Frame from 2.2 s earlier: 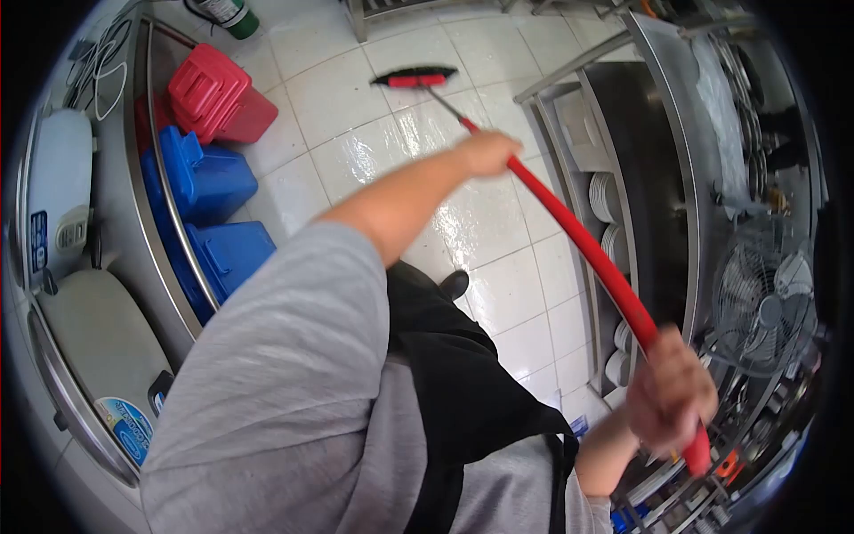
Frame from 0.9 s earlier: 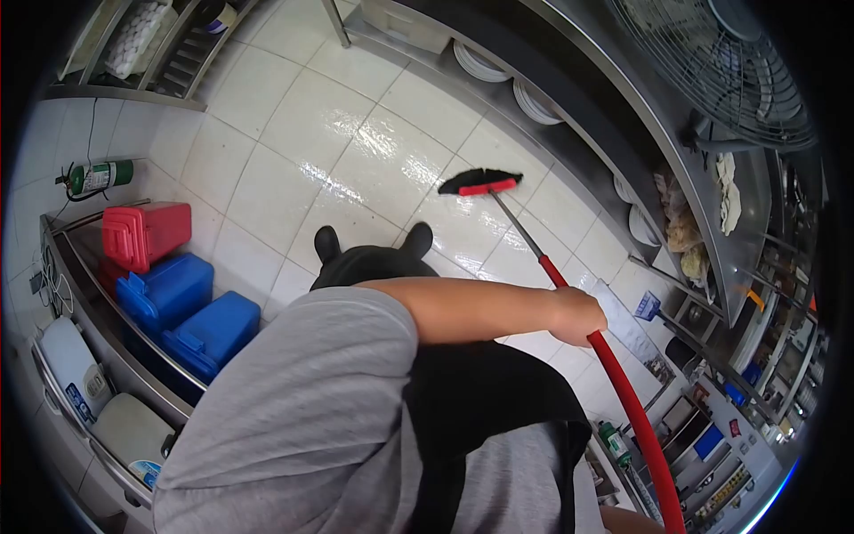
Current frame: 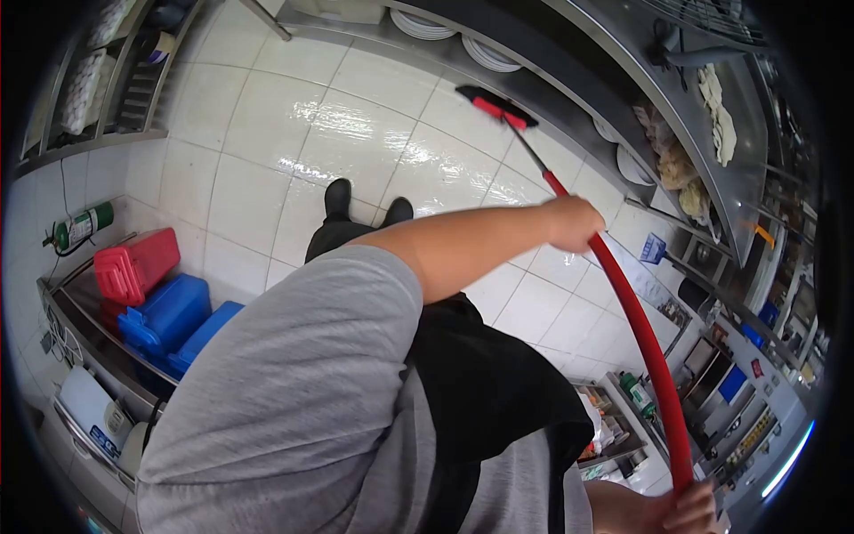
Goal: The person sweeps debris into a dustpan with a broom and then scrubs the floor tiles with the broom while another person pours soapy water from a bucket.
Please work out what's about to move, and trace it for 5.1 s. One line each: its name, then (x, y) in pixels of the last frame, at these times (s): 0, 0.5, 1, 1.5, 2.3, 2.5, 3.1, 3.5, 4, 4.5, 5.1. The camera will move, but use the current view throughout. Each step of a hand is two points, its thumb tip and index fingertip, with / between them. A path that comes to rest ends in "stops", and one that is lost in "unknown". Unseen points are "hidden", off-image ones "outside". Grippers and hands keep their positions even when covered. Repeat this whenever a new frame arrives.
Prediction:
red-handled broom with black bristles: (560, 192) (534, 168) (406, 204) (297, 187) (63, 208) (58, 245) (62, 307) (72, 324) (48, 267) (28, 234) hidden
left hand: (583, 246)/(583, 238) (568, 222)/(567, 215) (496, 251)/(499, 242) (430, 216)/(432, 203) (128, 155)/(128, 164) (110, 188)/(111, 189) (94, 247)/(98, 259) (101, 273)/(106, 282) (78, 210)/(82, 213) (60, 183)/(65, 193) (38, 182)/(40, 188)

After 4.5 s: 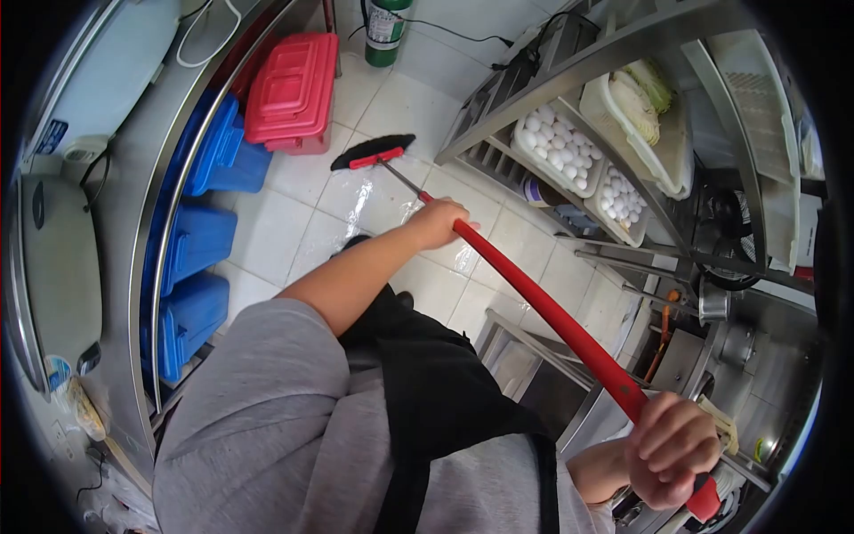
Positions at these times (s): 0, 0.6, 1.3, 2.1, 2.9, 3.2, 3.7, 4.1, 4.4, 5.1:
red-handled broom with black bristles: (463, 228) (514, 49) (502, 105) (470, 348) (497, 310) (526, 346) (621, 362) (631, 349) (650, 347) (654, 337)
left hand: (475, 229)/(454, 228) (522, 108)/(507, 102) (464, 181)/(460, 177) (443, 336)/(452, 335) (482, 305)/(488, 305) (494, 379)/(494, 370) (552, 372)/(555, 365) (600, 359)/(611, 355) (609, 368)/(612, 358) (624, 350)/(629, 344)
right hand: (681, 479)/(668, 474) (771, 88)/(771, 125) unknown

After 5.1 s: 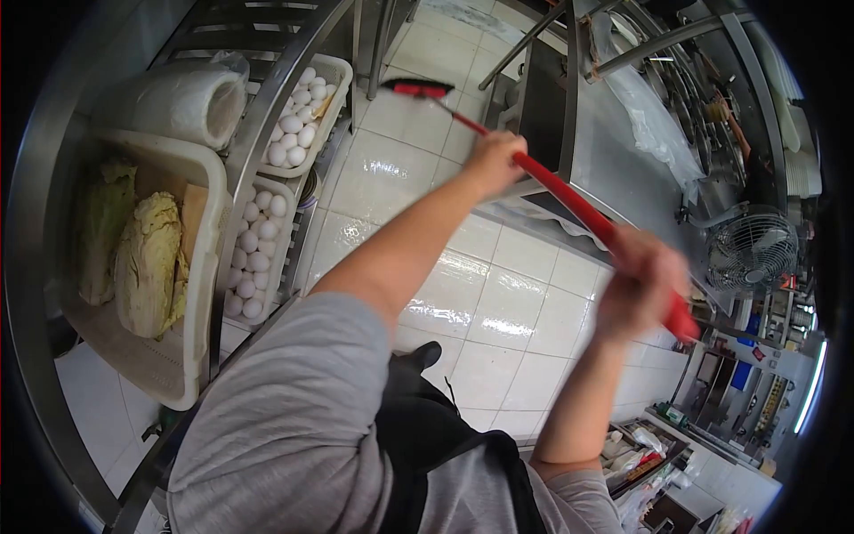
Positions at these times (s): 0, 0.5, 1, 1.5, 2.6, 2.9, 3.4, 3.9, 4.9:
red-handled broom with black bristles: (522, 160) (575, 275) (524, 305) (552, 373) (588, 462) (583, 503) (597, 473) (621, 406) (630, 442)
left hand: (525, 165)/(518, 159) (581, 286)/(567, 279) (559, 367)/(552, 352) (534, 363)/(525, 356) (570, 444)/(564, 439) (566, 498)/(562, 492) (575, 465)/(577, 460) (594, 384)/(596, 377) (593, 440)/(596, 434)
right hand: (665, 253)/(643, 261) (726, 467)/(694, 470) unknown

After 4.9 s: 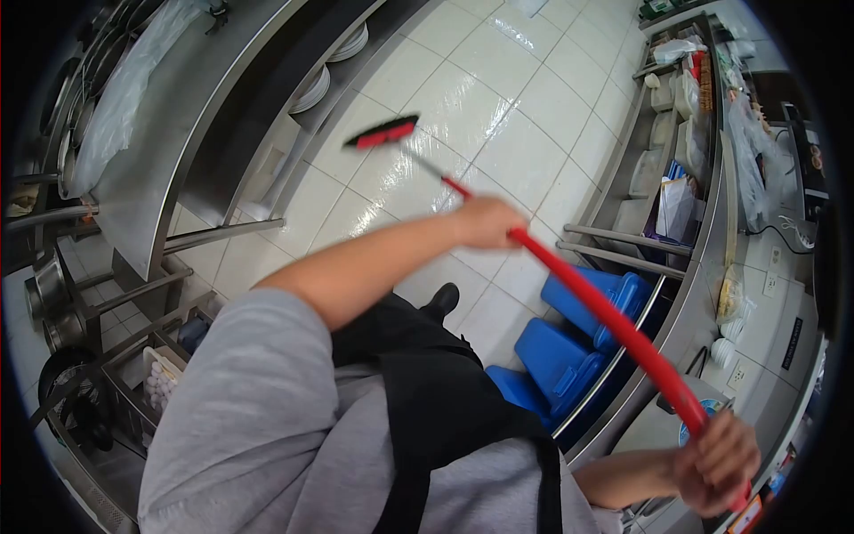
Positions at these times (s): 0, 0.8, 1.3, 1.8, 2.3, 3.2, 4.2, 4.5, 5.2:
red-handled broom with black bristles: (518, 235) (471, 261) (489, 327) (457, 126) (438, 106) (454, 149) (436, 280) (398, 282) (594, 334)
left hand: (517, 249)/(508, 237) (476, 271)/(478, 253) (505, 328)/(498, 314) (474, 140)/(470, 140) (460, 115)/(454, 114) (478, 163)/(470, 153) (470, 273)/(464, 269) (440, 274)/(419, 275) (567, 327)/(569, 325)
right hand: (738, 481)/(717, 484) outside/(686, 521) unknown

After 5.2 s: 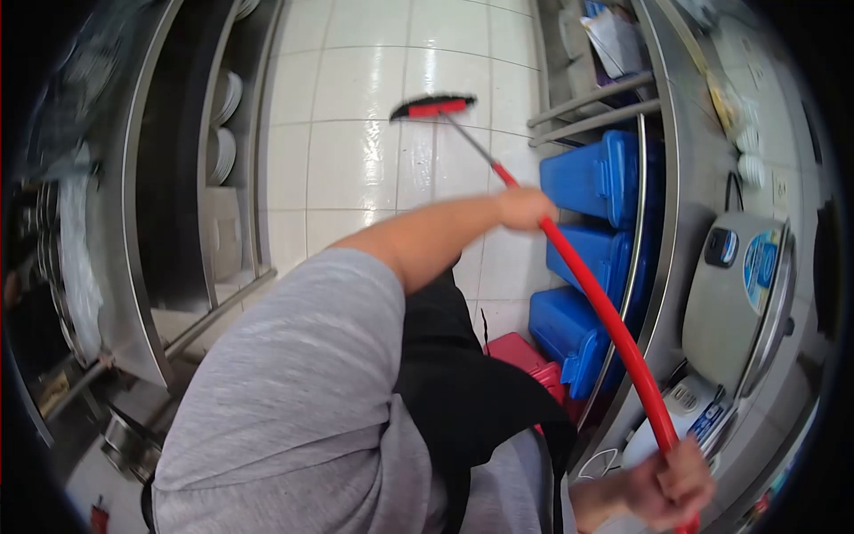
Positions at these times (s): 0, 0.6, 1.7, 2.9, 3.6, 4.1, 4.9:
red-handled broom with black bristles: (547, 224) (593, 428) (642, 199) outside hidden hidden hidden
left hand: (538, 227)/(540, 225) (573, 432)/(568, 425) (600, 185)/(600, 182) outside outside outside outside

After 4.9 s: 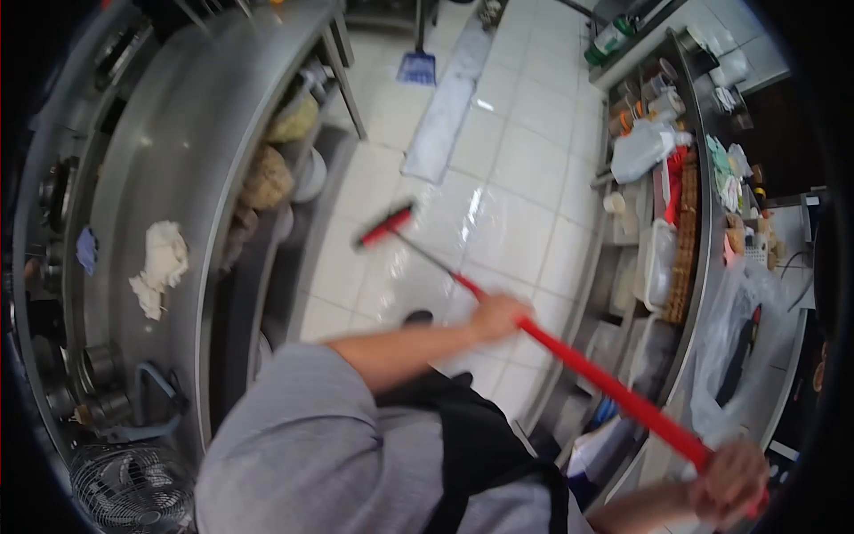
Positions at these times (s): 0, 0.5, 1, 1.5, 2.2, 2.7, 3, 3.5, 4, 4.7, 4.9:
red-handled broom with black bristles: (526, 324) (591, 370) (577, 435) (576, 515) (608, 478) (659, 369) (677, 294) (691, 312) (688, 251) (721, 247) (699, 167)
left hand: (520, 326)/(523, 322) (563, 363)/(557, 357) (543, 422)/(552, 422) (548, 510)/(552, 504) (581, 457)/(583, 453) unknown

